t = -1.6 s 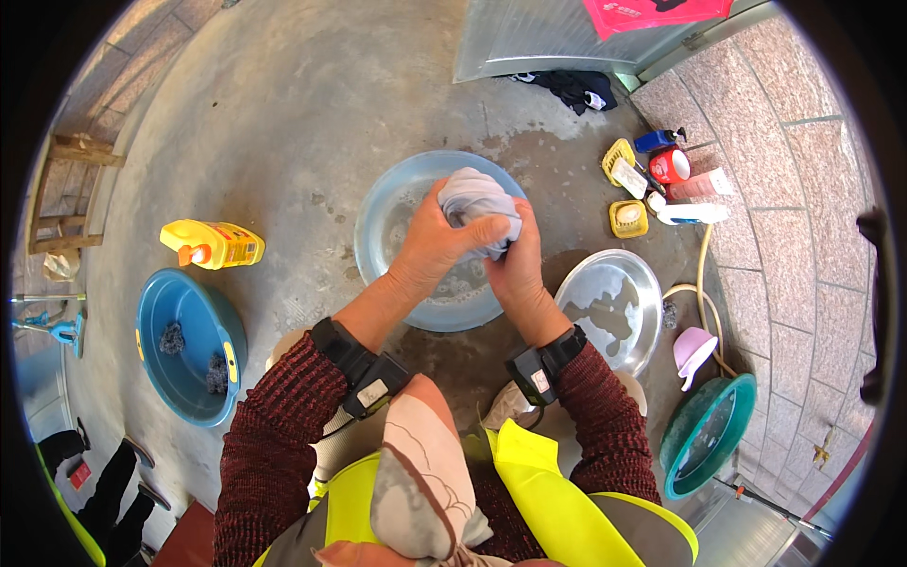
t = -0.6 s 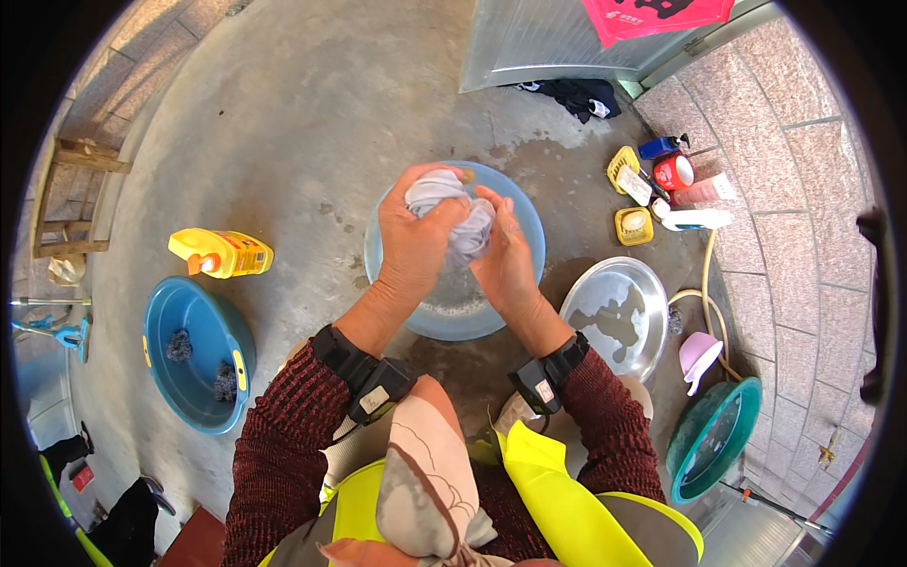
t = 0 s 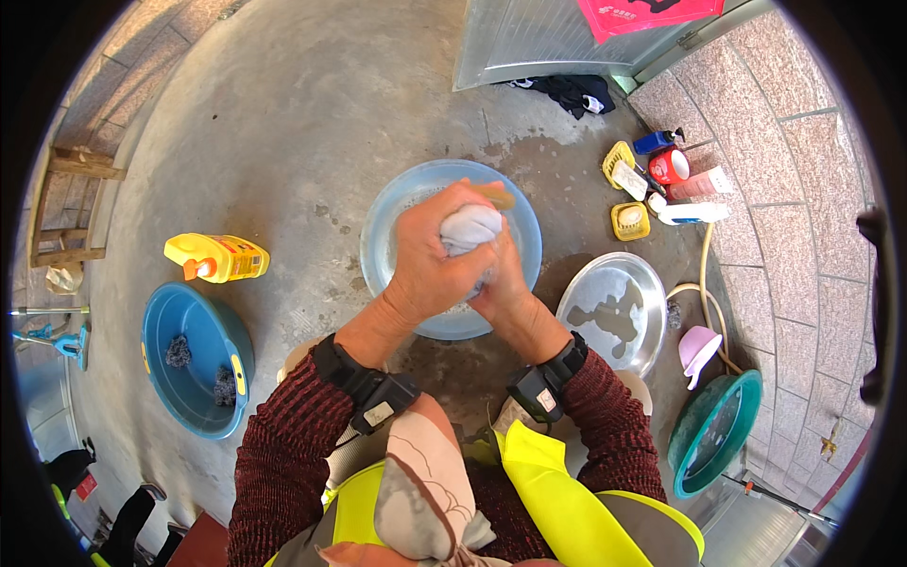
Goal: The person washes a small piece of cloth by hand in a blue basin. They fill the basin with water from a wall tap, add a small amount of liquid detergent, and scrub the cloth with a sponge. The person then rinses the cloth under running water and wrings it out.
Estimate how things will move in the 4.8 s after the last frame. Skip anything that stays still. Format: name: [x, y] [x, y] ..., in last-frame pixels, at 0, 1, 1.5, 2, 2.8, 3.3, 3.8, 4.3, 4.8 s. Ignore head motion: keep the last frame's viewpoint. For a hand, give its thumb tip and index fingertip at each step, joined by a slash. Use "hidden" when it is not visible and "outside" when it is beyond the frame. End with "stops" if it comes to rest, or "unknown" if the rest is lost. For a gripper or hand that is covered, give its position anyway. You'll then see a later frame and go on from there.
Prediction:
light grey cloth bundle: [471, 228] [476, 202] [468, 229] [488, 253] hidden hidden hidden hidden [494, 217]
left hand: [484, 240]/[493, 218] [483, 201]/[470, 173] [471, 219]/[468, 202] [493, 256]/[503, 233] [537, 329]/[548, 315] [536, 359]/[536, 347] [536, 361]/[528, 354] [530, 370]/[522, 364] [483, 219]/[491, 210]
right hand: [488, 208]/[448, 210] [519, 196]/[492, 182] [502, 200]/[484, 198] [505, 213]/[478, 205] [481, 239]/[459, 252] [452, 282]/[446, 300] [450, 308]/[459, 321] [457, 325]/[464, 336] [512, 175]/[487, 197]

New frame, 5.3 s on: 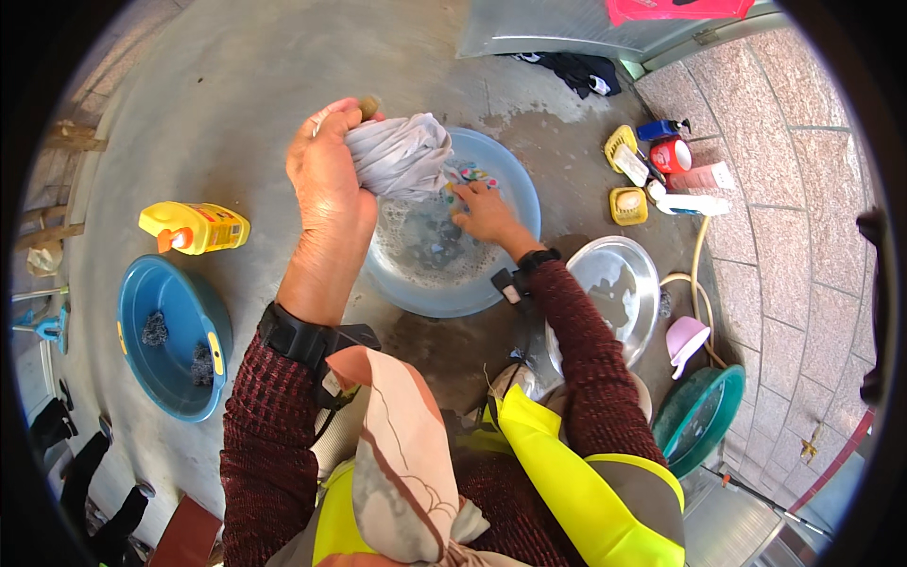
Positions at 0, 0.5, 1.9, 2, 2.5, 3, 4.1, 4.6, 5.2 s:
colourful polka-dot cloth: [471, 184] [448, 201] [430, 231] [432, 235] [419, 231] [440, 228] [422, 241] stops
left hand: [352, 113]/[356, 102] [353, 112]/[357, 104] [364, 115]/[369, 108] [368, 116]/[373, 109] [371, 116]/[375, 110] [375, 116]/[379, 110] [368, 115]/[370, 109] [359, 116]/[364, 110] [368, 115]/[372, 109]
right hand: [461, 212]/[459, 194] [458, 204]/[457, 184] [454, 236]/[457, 223] [455, 226]/[461, 215] [441, 226]/[447, 223] [453, 214]/[462, 205] [451, 223]/[458, 221] [443, 218]/[447, 220] [433, 230]/[440, 227]

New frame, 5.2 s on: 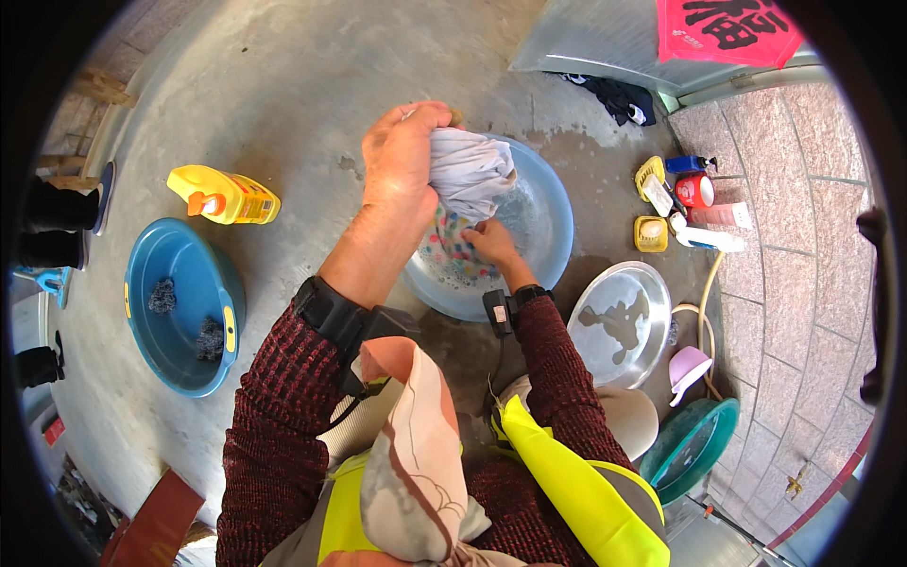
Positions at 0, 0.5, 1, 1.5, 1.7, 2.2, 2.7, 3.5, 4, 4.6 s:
colourful polka-dot cloth: [453, 241] [463, 247] [489, 233] [472, 241] [476, 232] [483, 233] [483, 232] [486, 244] [472, 238] [482, 235]
right hand: [464, 234]/[471, 232] [490, 249]/[490, 254] [524, 209]/[524, 213] [491, 233]/[499, 233] [495, 203]/[499, 205] [491, 247]/[501, 243] [494, 250]/[499, 245] [490, 215]/[491, 215] [493, 258]/[491, 230] [505, 244]/[497, 229]

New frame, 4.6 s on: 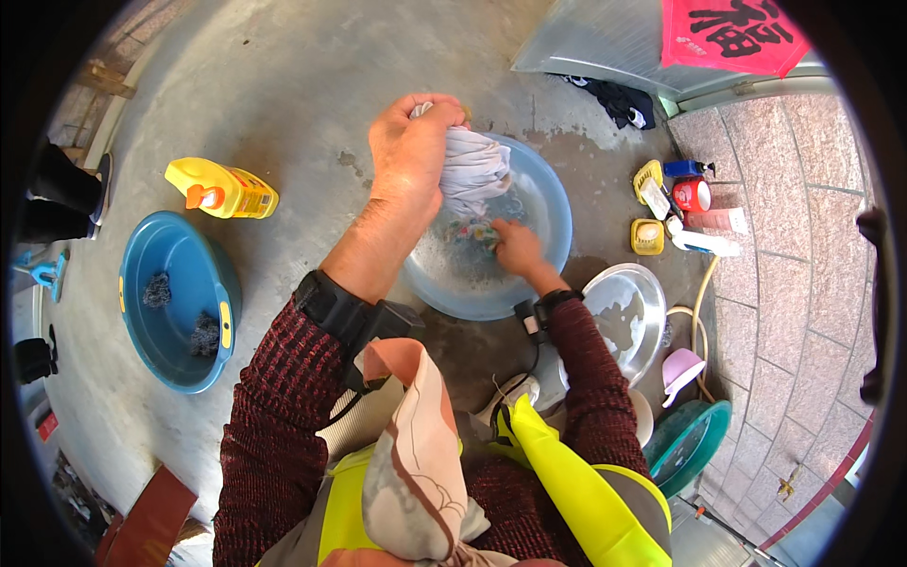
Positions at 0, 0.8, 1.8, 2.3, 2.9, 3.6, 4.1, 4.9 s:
light grey cloth bundle: [472, 169] [508, 207] [531, 220] [549, 252] [544, 220] [555, 249] [535, 218] [563, 240]
colourful polka-dot cloth: [480, 234] [547, 205] [565, 201] [577, 233] [568, 191] [575, 228] [558, 179] [591, 212]
left hand: [455, 112]/[455, 106] [525, 166]/[531, 158] [548, 168]/[543, 158] [569, 210]/[583, 203] [547, 168]/[564, 148] [572, 213]/[608, 197] [535, 152]/[555, 123] [556, 205]/[586, 167]
right hand: [503, 243]/[495, 229] [553, 195]/[545, 186] [586, 188]/[544, 168] [570, 189]/[537, 178] [604, 183]/[560, 169] [570, 193]/[542, 187] [585, 177]/[543, 156] [607, 175]/[563, 175]

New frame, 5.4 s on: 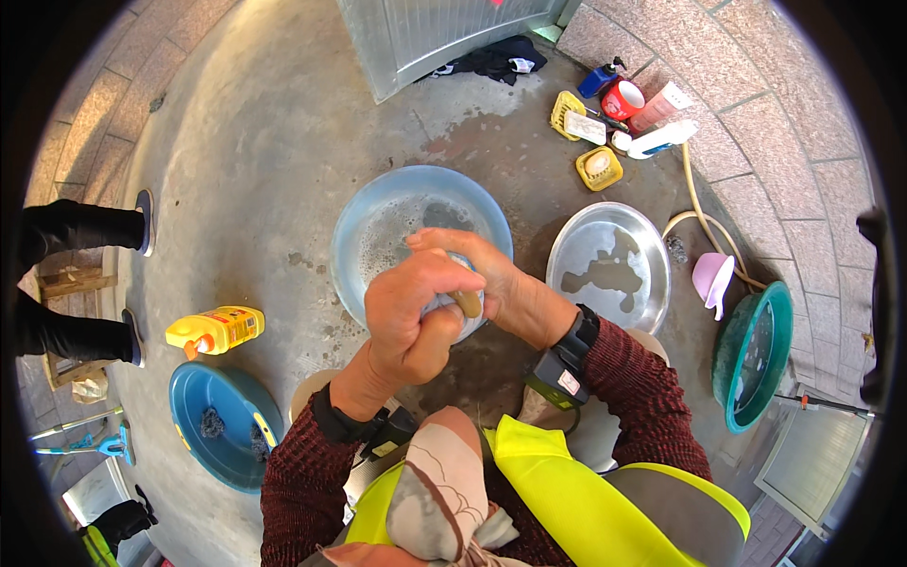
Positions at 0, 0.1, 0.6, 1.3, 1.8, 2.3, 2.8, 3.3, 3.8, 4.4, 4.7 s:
light grey cloth bundle: [456, 301] [461, 307] [456, 292] [405, 265] [443, 302] [456, 282] [366, 210] [299, 255] [301, 251] [319, 306] [353, 351]
colourful polka-dot cloth: hidden hidden hidden [403, 211] [439, 246] [422, 215] [405, 183] [287, 198] [298, 199] [317, 242] [346, 295]
light blue translucent basin: [422, 255] [422, 255] [422, 255] [422, 255] [422, 255] [422, 255] [422, 255] [422, 255] [418, 254] [431, 227] [458, 220]
left hand: [443, 309]/[469, 289] [449, 311]/[476, 295] [434, 286]/[457, 269] [360, 244]/[362, 204] [424, 285]/[444, 259] [442, 262]/[453, 225] [416, 236]/[392, 187] [229, 226]/[260, 183] [231, 224]/[266, 191] [243, 264]/[304, 199] [281, 317]/[354, 260]
right hand: [421, 233]/[420, 255] [425, 239]/[424, 259] [428, 231]/[421, 248] [439, 179]/[405, 186] [415, 223]/[415, 238] [441, 218]/[419, 231] [428, 172]/[390, 176] [498, 222]/[524, 206] [484, 271]/[490, 277] [482, 276]/[485, 284] [502, 293]/[504, 306]

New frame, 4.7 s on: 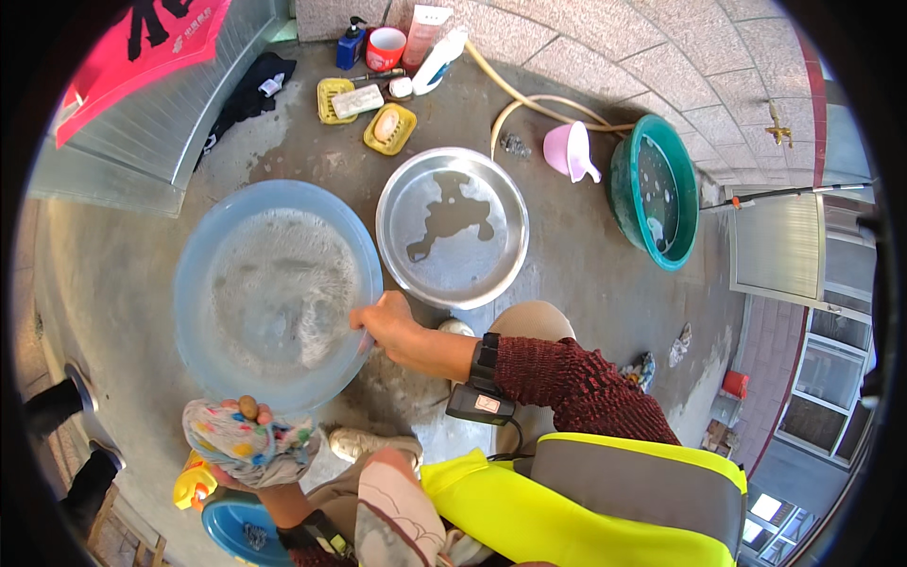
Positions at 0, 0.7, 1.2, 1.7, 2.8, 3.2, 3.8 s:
light grey cloth bundle: [269, 461] outside outside [812, 431] [806, 326] [802, 336] [796, 328]
colourful polka-dot cloth: [238, 430] outside outside [812, 391] [806, 325] [800, 337] [795, 330]
light blue translucent basin: [278, 295] [387, 261] [742, 355] [740, 463] [710, 465] [721, 441] [737, 425]
left hand: [217, 475]/[226, 401] outside/[265, 514] unknown
right hand: [354, 319]/[362, 328] [460, 347]/[455, 348] [689, 429]/[680, 433] [695, 506]/[693, 507] [701, 482]/[701, 487] [716, 454]/[715, 455] [733, 433]/[731, 435]

